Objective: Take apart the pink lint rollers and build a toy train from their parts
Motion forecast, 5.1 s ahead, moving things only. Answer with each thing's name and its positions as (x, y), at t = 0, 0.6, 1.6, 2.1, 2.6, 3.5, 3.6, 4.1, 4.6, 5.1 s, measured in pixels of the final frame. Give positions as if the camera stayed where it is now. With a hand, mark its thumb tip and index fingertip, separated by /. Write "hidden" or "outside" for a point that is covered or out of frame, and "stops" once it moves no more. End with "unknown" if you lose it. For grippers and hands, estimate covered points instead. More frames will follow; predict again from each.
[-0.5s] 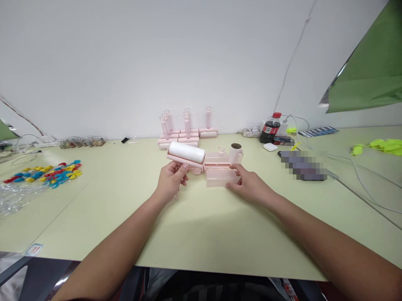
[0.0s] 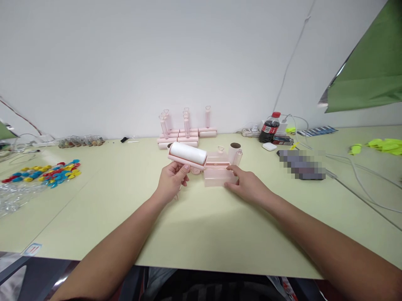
white lint paper roll: (188, 153) (205, 167) (213, 201) (213, 201) (213, 205) (229, 181) (228, 180) (222, 184) (219, 193) (220, 191)
pink roller frame: (187, 163) (200, 175) (202, 203) (201, 205) (198, 210) (191, 202) (196, 189) (175, 177) (170, 180) (170, 180)
clear roller handle: (180, 182) (189, 190) hidden hidden hidden hidden hidden hidden hidden hidden
round pink end cap: hidden hidden (208, 203) (208, 203) (207, 208) (230, 173) (229, 172) (213, 179) (204, 191) (202, 191)
left hand: (192, 165)/(188, 171) (203, 177)/(199, 182) (214, 215)/(205, 200) (211, 214)/(203, 202) (210, 226)/(205, 207) (202, 210)/(193, 205) (203, 214)/(195, 213) (188, 200)/(185, 203) (204, 197)/(209, 189) (199, 197)/(206, 188)
right hand: (228, 183)/(227, 169) (223, 184)/(225, 164) (208, 212)/(209, 198) (209, 210)/(207, 197) (208, 215)/(208, 202) (217, 192)/(220, 184) (217, 192)/(220, 183) (223, 196)/(217, 183) (223, 205)/(213, 193) (238, 201)/(218, 184)

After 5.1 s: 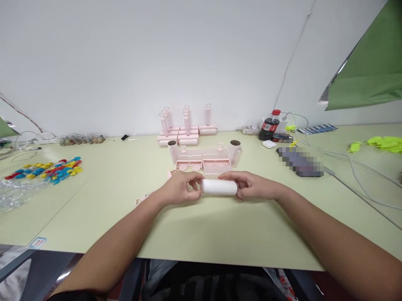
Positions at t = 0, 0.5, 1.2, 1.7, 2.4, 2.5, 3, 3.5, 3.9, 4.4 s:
white lint paper roll: (220, 187) (219, 185) (217, 185) (218, 182) (253, 156) (251, 159) (243, 165) stops
round pink end cap: (202, 187) (201, 184) (203, 178) (201, 175) (211, 194) (211, 194) stops
round pink end cap: (238, 188) (239, 186) (231, 191) (228, 192) (222, 194) (222, 194) (222, 194) (222, 194) (222, 194) (224, 190)
left hand: (199, 193)/(205, 185) (199, 190)/(204, 183) (201, 184)/(205, 178) (202, 177)/(204, 173) (209, 190)/(213, 190) (209, 190)/(212, 193) (205, 183)/(212, 175) (205, 182)/(212, 174) (203, 182)/(211, 173) (215, 194)/(213, 198)
right hand: (237, 197)/(218, 181) (236, 188)/(220, 179) (230, 197)/(214, 182) (224, 196)/(216, 181) (252, 154)/(257, 150) (247, 156)/(252, 153) (237, 165)/(241, 160) (238, 175)/(241, 175) (238, 185)/(252, 188) (229, 195)/(227, 194)

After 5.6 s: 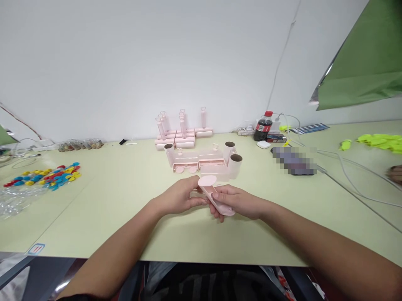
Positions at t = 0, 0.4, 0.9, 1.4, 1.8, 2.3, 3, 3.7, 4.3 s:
pink roller frame: (214, 196) (213, 198) (210, 202) (216, 183) stops
clear roller handle: (197, 195) (196, 198) (194, 204) (200, 192) (201, 189) (199, 187) (202, 191) stops
left hand: (208, 203)/(210, 192) (210, 207)/(210, 196) (206, 207)/(207, 202) (207, 201)/(210, 191) (199, 194)/(202, 192) (201, 192)/(199, 193) (202, 196)/(205, 195) (199, 194)/(206, 190) (199, 194)/(206, 190)
right hand: (210, 194)/(211, 207) (213, 197)/(217, 211) (214, 206)/(219, 215) (223, 184)/(225, 190) (218, 214)/(217, 214) (205, 245)/(203, 206) (202, 236)/(201, 204) (203, 225)/(203, 194) (207, 223)/(205, 197)

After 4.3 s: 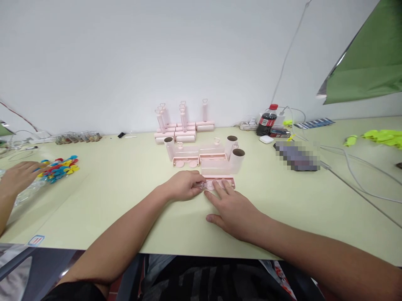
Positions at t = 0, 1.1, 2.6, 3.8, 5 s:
clear roller handle: (202, 185) (197, 182) (192, 172) (209, 176) (214, 183)
pink handle cap with loop: hidden hidden (239, 173) (244, 162) (219, 161)
left hand: (200, 189)/(206, 185) (201, 187)/(204, 184) (197, 168)/(200, 177) (216, 193)/(203, 195) (222, 199)/(217, 194)
right hand: (207, 217)/(205, 191) (206, 217)/(203, 193) (239, 176)/(253, 182) (237, 165)/(243, 170) (217, 185)/(216, 181)

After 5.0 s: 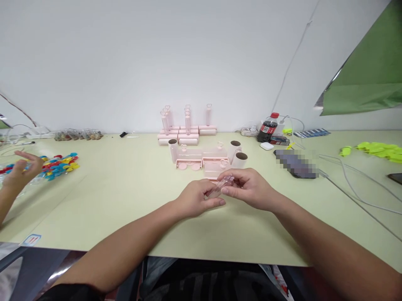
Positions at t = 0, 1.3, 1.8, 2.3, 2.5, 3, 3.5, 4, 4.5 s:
clear roller handle: (220, 186) (243, 172) (244, 172) (243, 173) (243, 173) (246, 170) stops
pink roller frame with clear handle: (208, 126) (208, 126) (208, 126) (208, 126) (208, 126) (208, 126) (206, 125) (216, 117) hidden
translucent pink roller cover: (208, 131) (208, 131) (208, 131) (208, 131) (208, 131) (208, 131) (207, 130) (216, 123) hidden
left hand: (226, 202)/(220, 197) (216, 194)/(216, 194) (216, 194)/(215, 194) (216, 193)/(216, 194) (216, 192)/(216, 192) (214, 131)/(216, 127) (207, 115)/(209, 104) (221, 102)/(221, 104) (323, 167)/(305, 162)
right hand: (223, 188)/(220, 184) (241, 169)/(247, 175) (244, 165)/(251, 174) (240, 169)/(246, 173) (242, 166)/(247, 167) (248, 154)/(251, 154) (252, 151)/(251, 148) (260, 148)/(257, 146) (229, 175)/(230, 181)

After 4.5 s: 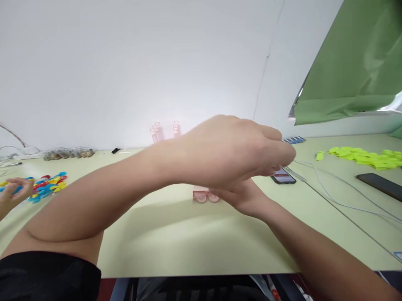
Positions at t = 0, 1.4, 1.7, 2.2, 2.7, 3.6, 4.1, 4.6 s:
white lint paper roll: hidden (222, 175) (217, 178) (198, 191) (191, 193) (206, 236) (189, 207) (181, 185)
pink roller frame with clear handle: hidden (235, 172) (229, 175) (211, 191) (205, 187) (203, 209) (202, 224) (212, 224)
translucent pink roller cover: hidden (182, 184) (183, 183) (171, 183) (171, 183) (171, 183) (171, 183) hidden
round pink end cap: hidden hidden hidden hidden hidden hidden (189, 205) (162, 181)
left hand: (271, 176)/(260, 173) (181, 193)/(183, 182) (182, 191)/(184, 180) (202, 196)/(202, 178) (201, 204)/(193, 183) (217, 249)/(222, 229) (201, 220)/(195, 200) (176, 185)/(164, 175)
right hand: (210, 187)/(213, 192) (230, 171)/(228, 170) (226, 176)/(225, 174) (214, 193)/(204, 186) (213, 225)/(207, 220) (217, 243)/(211, 243) (214, 206)/(208, 214) (203, 199)/(200, 178)

